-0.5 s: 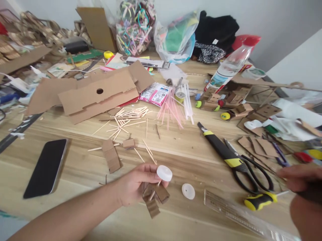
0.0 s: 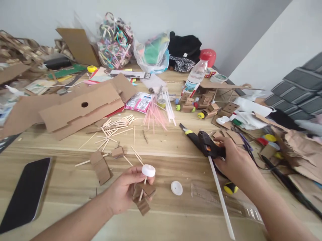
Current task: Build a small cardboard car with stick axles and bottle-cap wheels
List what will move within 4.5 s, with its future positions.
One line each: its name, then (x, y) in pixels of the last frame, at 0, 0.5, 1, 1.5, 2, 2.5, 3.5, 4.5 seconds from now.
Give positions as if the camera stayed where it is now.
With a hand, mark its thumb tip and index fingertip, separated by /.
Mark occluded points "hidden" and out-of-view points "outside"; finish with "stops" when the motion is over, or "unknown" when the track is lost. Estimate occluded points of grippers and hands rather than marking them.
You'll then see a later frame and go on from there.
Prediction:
cardboard chassis with stick axle and cap wheel: (143, 193) (140, 193) (141, 202) stops
left hand: (146, 175)/(148, 180) (145, 176)/(147, 180) (148, 183)/(150, 185) (148, 183)/(153, 184) (149, 185)/(152, 187) (149, 184)/(153, 187) (150, 186)/(152, 188) (149, 186)/(153, 189)
right hand: (210, 152)/(208, 140) (214, 158)/(213, 150) (150, 183)/(152, 154) (148, 181)/(153, 155) (148, 182)/(153, 156) (149, 182)/(154, 156) (148, 187)/(155, 161) (148, 186)/(157, 162)

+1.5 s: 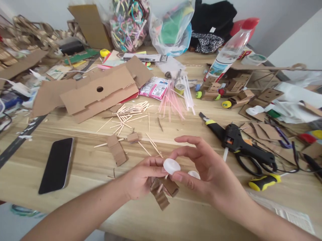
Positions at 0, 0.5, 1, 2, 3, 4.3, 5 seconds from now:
cardboard chassis with stick axle and cap wheel: (164, 187) (165, 189) (164, 188) (164, 190) (164, 189) (157, 166) (158, 162)
left hand: (171, 170)/(173, 171) (173, 172)/(172, 175) (173, 171)/(173, 174) (174, 173)/(173, 175) (173, 173)/(173, 177) (162, 148)/(160, 148) (160, 143)/(157, 144)
right hand: (171, 168)/(173, 142) (170, 169)/(175, 143) (172, 169)/(176, 144) (172, 174)/(177, 148) (174, 173)/(180, 150) (176, 154)/(177, 152) (169, 170)/(169, 178)

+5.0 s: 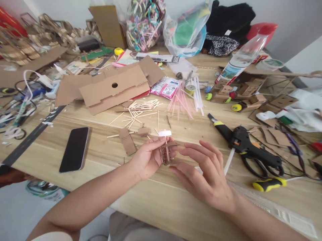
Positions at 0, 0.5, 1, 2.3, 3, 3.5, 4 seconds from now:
cardboard chassis with stick axle and cap wheel: (167, 153) (167, 149) (170, 150) (200, 154) hidden hidden hidden
left hand: (169, 137)/(167, 137) (168, 134)/(164, 136) (169, 136)/(164, 137) (195, 147)/(201, 159) (206, 154)/(217, 168) (200, 145)/(198, 154) (177, 124)/(183, 133)
right hand: (177, 160)/(177, 167) (177, 162)/(177, 165) (178, 158)/(175, 160) (207, 155)/(203, 165) (212, 155)/(210, 164) (222, 157)/(218, 154) unknown

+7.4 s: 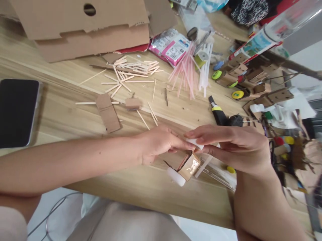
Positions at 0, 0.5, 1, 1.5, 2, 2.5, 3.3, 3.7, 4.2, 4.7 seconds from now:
black hot glue gun: (235, 122) (235, 122) (235, 122) (235, 122) (235, 122) (235, 122) (239, 127) outside (273, 177) (246, 182)
cardboard chassis with stick axle and cap wheel: (185, 165) (187, 170) (193, 190) (197, 176) (200, 178) (197, 172) (199, 143) (183, 116) hidden hidden
white bottle cap wheel: (195, 143) (198, 146) (210, 173) (206, 165) (206, 165) (209, 151) (206, 124) (201, 120) (204, 127) (207, 135)
left hand: (199, 150)/(196, 150) (198, 153)/(196, 152) (216, 190)/(205, 174) (220, 172)/(204, 172) (223, 169)/(202, 169) (224, 157)/(193, 152) (231, 136)/(197, 125) (202, 117)/(195, 123) (198, 117)/(198, 126) (206, 127)/(200, 132)
right hand: (194, 146)/(196, 142) (199, 155)/(197, 146) (227, 182)/(208, 181) (218, 173)/(208, 171) (216, 168)/(206, 171) (206, 166)/(204, 133) (237, 134)/(233, 128) (315, 137)/(301, 136) (237, 169)/(216, 161) (223, 165)/(213, 161)

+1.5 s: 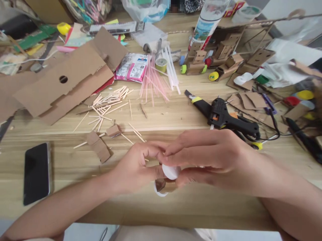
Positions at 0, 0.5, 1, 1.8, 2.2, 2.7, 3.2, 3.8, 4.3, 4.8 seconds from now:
black hot glue gun: (226, 117) (226, 117) (226, 117) (220, 112) outside (223, 166) (213, 176) (214, 180) (215, 182) (219, 184)
cardboard chassis with stick axle and cap wheel: (166, 185) (168, 186) (165, 181) (151, 156) (136, 137) hidden hidden hidden hidden hidden
white bottle cap wheel: (171, 171) (170, 172) (169, 159) (150, 138) (151, 134) (157, 138) (160, 144) stops
left hand: (186, 174)/(175, 177) (185, 171)/(173, 176) (177, 161)/(167, 160) (164, 144)/(152, 138) (148, 132)/(149, 137) (148, 132)/(153, 138) (154, 139)/(154, 144) (154, 139)/(155, 145) (154, 140)/(154, 146) (156, 142)/(153, 145)
right hand: (172, 179)/(170, 177) (172, 173)/(166, 178) (170, 172)/(152, 146) (224, 119)/(218, 114) (279, 102)/(267, 106) (194, 168)/(188, 161) (198, 164)/(187, 162) (201, 165)/(193, 166) (205, 165)/(197, 169) (206, 165)/(197, 170)

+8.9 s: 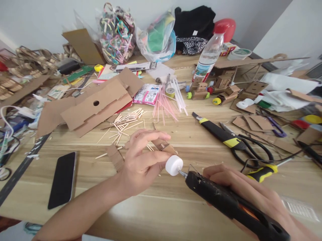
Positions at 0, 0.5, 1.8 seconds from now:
left hand: (166, 153)/(172, 159) (166, 153)/(172, 159) (173, 158)/(175, 161)
right hand: (216, 193)/(207, 192) (217, 189)/(210, 189) (213, 186)/(208, 189)

